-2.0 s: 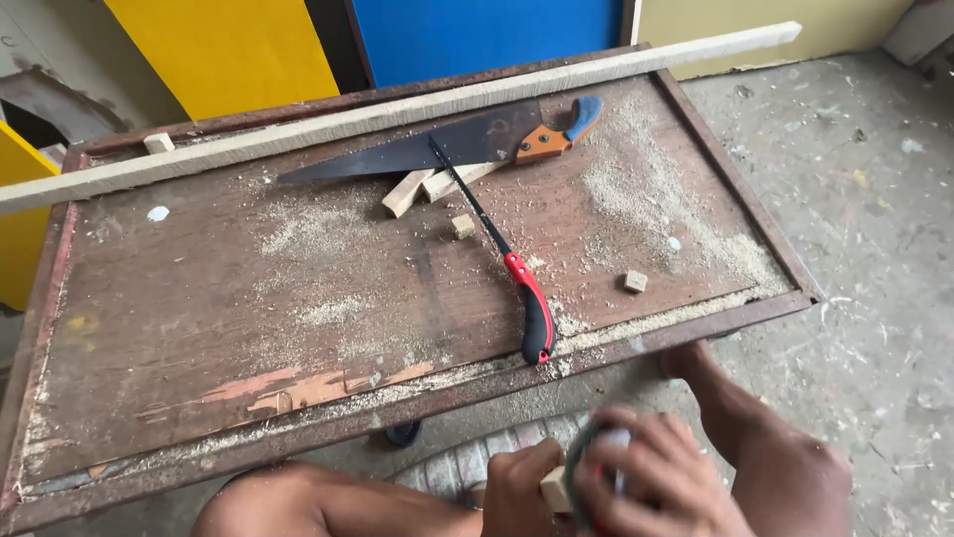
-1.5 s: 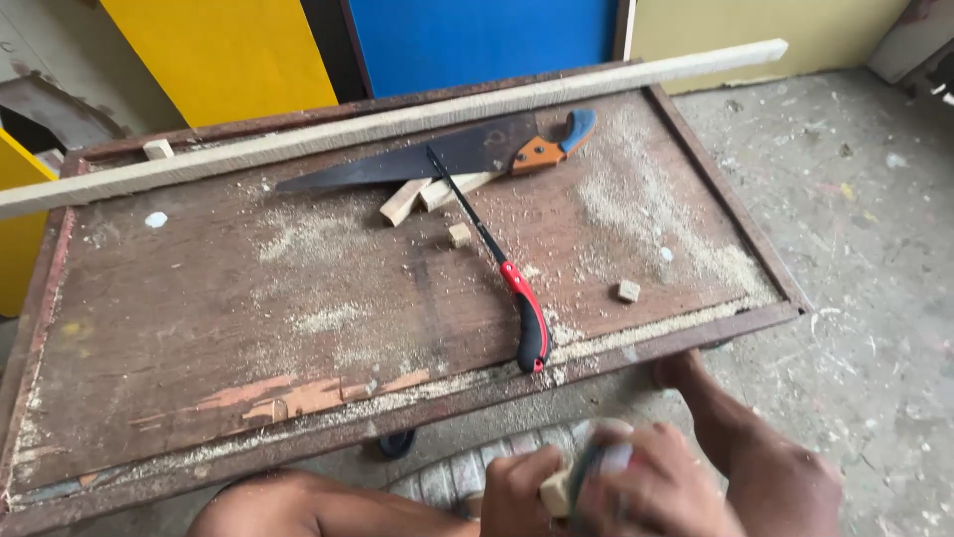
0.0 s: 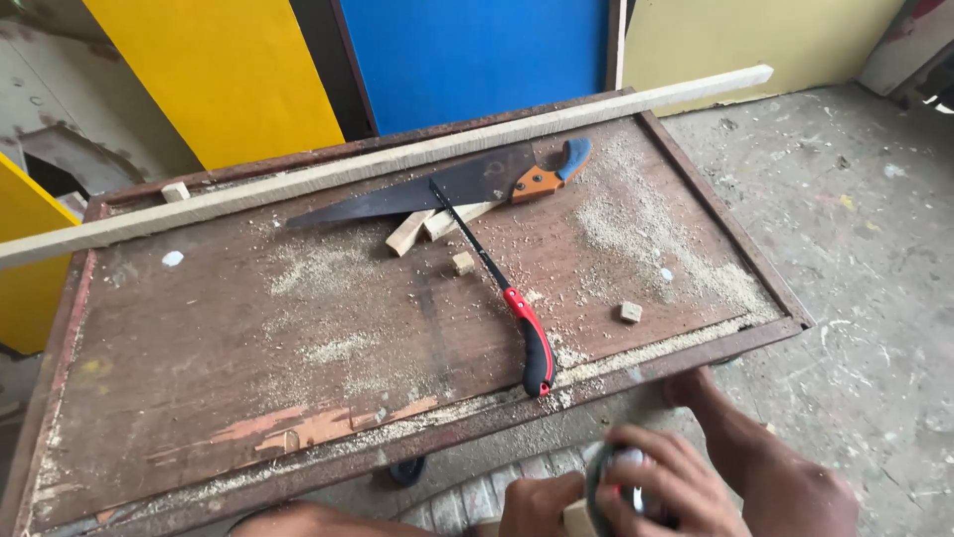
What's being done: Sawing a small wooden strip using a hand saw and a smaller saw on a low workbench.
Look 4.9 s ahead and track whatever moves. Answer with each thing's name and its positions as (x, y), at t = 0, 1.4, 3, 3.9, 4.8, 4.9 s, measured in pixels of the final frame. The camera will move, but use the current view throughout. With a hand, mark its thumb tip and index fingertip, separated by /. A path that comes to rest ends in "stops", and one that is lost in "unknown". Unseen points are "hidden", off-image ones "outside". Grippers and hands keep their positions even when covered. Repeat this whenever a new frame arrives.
red and black flap sanding disc: (620, 489) (601, 487) (629, 469) (688, 272) (663, 287) (663, 286)
short pale wooden strip: (575, 518) (555, 504) (573, 534) (527, 501) (536, 517) (540, 521)
left hand: (597, 498)/(587, 526) (592, 504)/(584, 500) outside (552, 518)/(562, 522) (537, 478)/outside (550, 494)/outside
right hand: (597, 485)/(601, 477) outside/(585, 513) outside (667, 260)/(683, 256) (638, 281)/(653, 270) (637, 280)/(652, 271)

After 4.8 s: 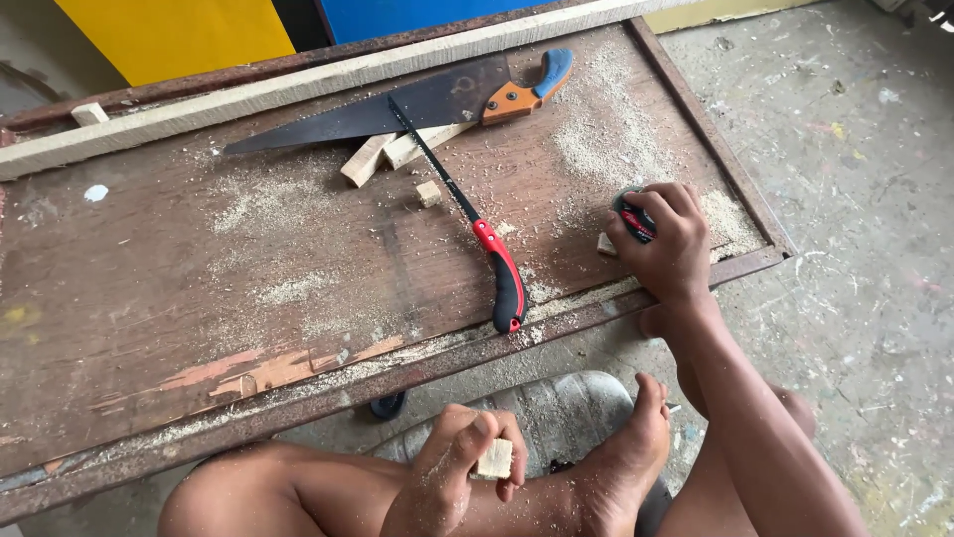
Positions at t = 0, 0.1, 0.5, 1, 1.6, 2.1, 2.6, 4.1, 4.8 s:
red and black flap sanding disc: (638, 216) (638, 215) (636, 216) (636, 217) (636, 217) (635, 217) (634, 218) (580, 371) (563, 440)
short pale wooden strip: (493, 459) (496, 464) (486, 457) (497, 462) (498, 466) (487, 460) (472, 460) (518, 411) (510, 430)
left hand: (492, 421)/(517, 485) (506, 437)/(515, 489) (487, 416)/(514, 481) (507, 429)/(517, 490) (509, 426)/(516, 496) (498, 449)/(508, 488) (470, 414)/(499, 482) (544, 415)/(515, 431) (529, 425)/(508, 441)
right hand: (611, 211)/(627, 199) (610, 210)/(627, 200) (609, 210)/(626, 200) (609, 210)/(623, 201) (609, 210)/(621, 201) (608, 210)/(621, 201) (607, 210)/(621, 203) (561, 399)/(563, 358) (561, 452)/(588, 356)

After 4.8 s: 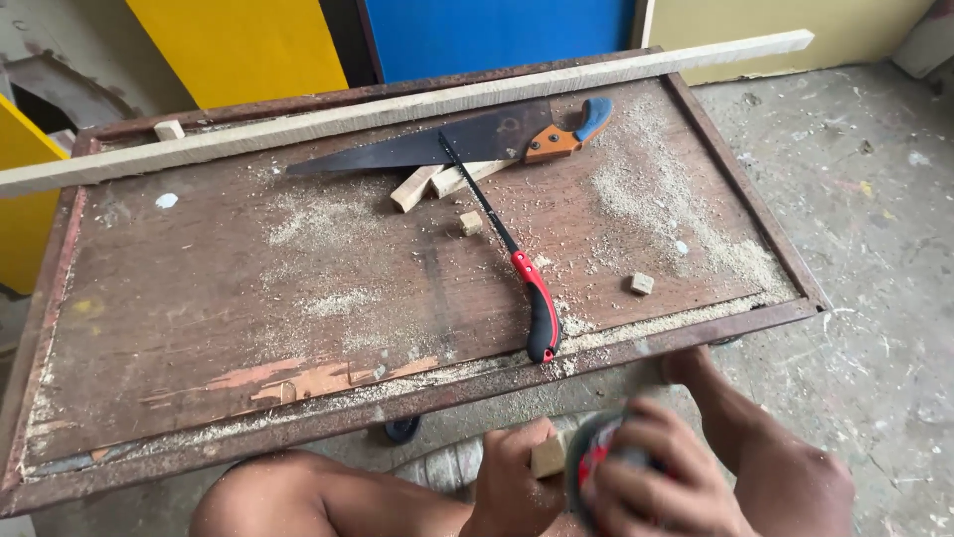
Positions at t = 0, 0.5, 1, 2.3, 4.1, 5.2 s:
red and black flap sanding disc: (605, 470) (628, 482) (652, 478) (648, 494) (690, 421) (636, 500)
short pale wooden strip: (546, 456) (561, 485) (570, 500) (559, 492) (561, 475) (580, 470)
left hand: (566, 454)/(543, 467) (579, 479)/(551, 487) (596, 522)/(549, 516) (586, 512)/(544, 512) (589, 500)/(553, 503) (637, 492)/(590, 465)
right hand: (602, 482)/(633, 387) (602, 500)/(608, 488) (632, 502)/(640, 452) (623, 499)/(636, 508) (742, 456)/(690, 415) (604, 526)/(588, 503)

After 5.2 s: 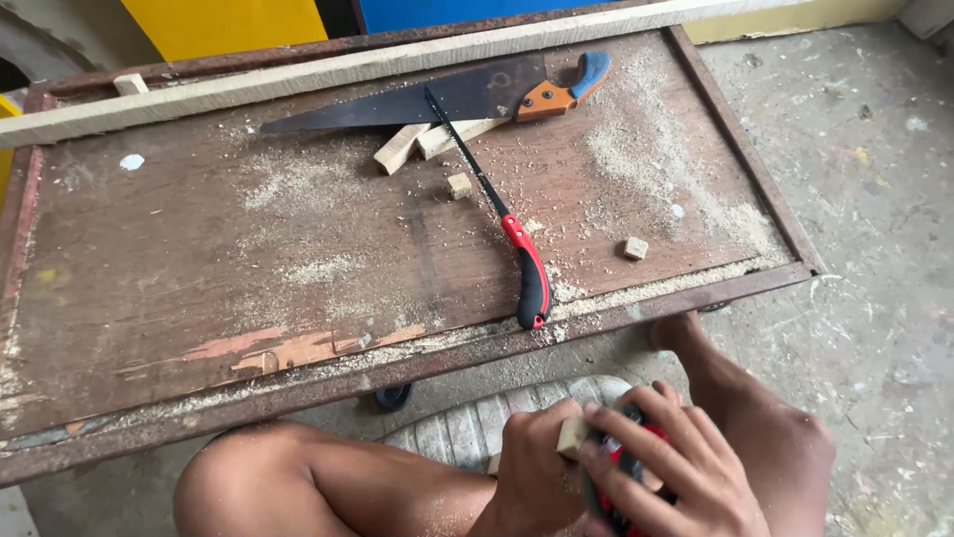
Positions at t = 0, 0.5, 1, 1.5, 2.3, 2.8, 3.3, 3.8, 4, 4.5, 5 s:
red and black flap sanding disc: (626, 467) (620, 469) (610, 460) (645, 390) (616, 234) stops
short pale wooden strip: (569, 439) (572, 437) (562, 436) (568, 463) (455, 436) (415, 338) (441, 341) (450, 339) stops
small saw with red and black handle: (508, 221) (508, 221) (508, 221) (508, 221) (510, 221) (652, 359) (611, 448) (594, 434) (570, 403) stops
left hand: (627, 459)/(580, 433) (600, 434)/(579, 452) (595, 437)/(572, 456) (592, 451)/(569, 473) (342, 408)/(396, 420) (345, 345)/(339, 339) (482, 339)/(468, 308) (509, 338)/(489, 308) stops
right hand: (594, 494)/(579, 471) (596, 495)/(585, 451) (593, 471)/(578, 454) (727, 404)/(673, 356) (517, 277)/(541, 258) (656, 423)/(670, 419) (670, 387)/(655, 386) (625, 419)/(656, 387) (582, 422)/(655, 384) stops

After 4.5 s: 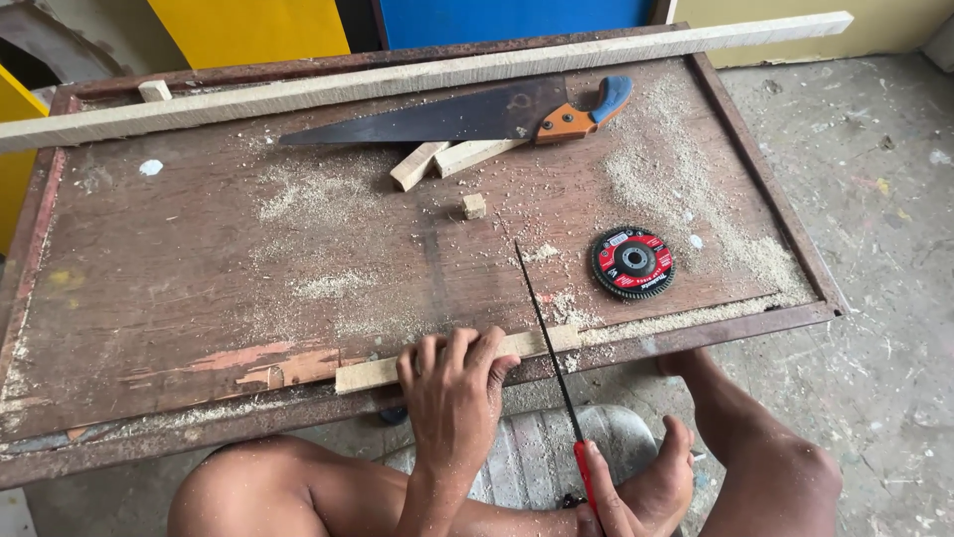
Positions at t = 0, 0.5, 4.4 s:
small saw with red and black handle: (577, 433) (579, 436) (565, 402)
right hand: (583, 451)/(668, 417) (586, 446)/(668, 418) (663, 429)/(587, 426)

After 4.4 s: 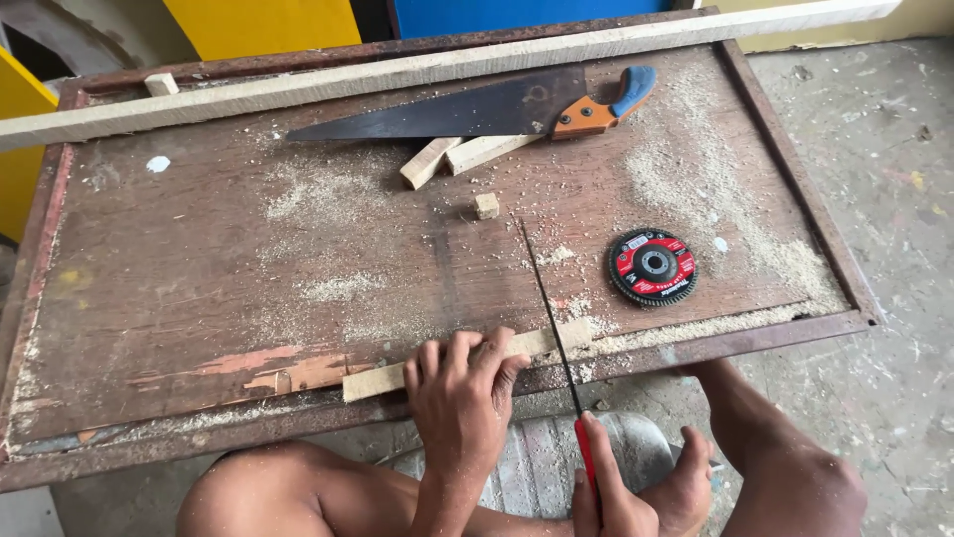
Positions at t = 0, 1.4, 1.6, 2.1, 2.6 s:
small saw with red and black handle: (578, 410) (587, 422) (618, 496) (583, 419) (581, 418)
right hand: (680, 440)/(600, 433) (671, 431)/(598, 441) (683, 430)/(701, 440) (614, 471)/(652, 425) (593, 474)/(606, 427)

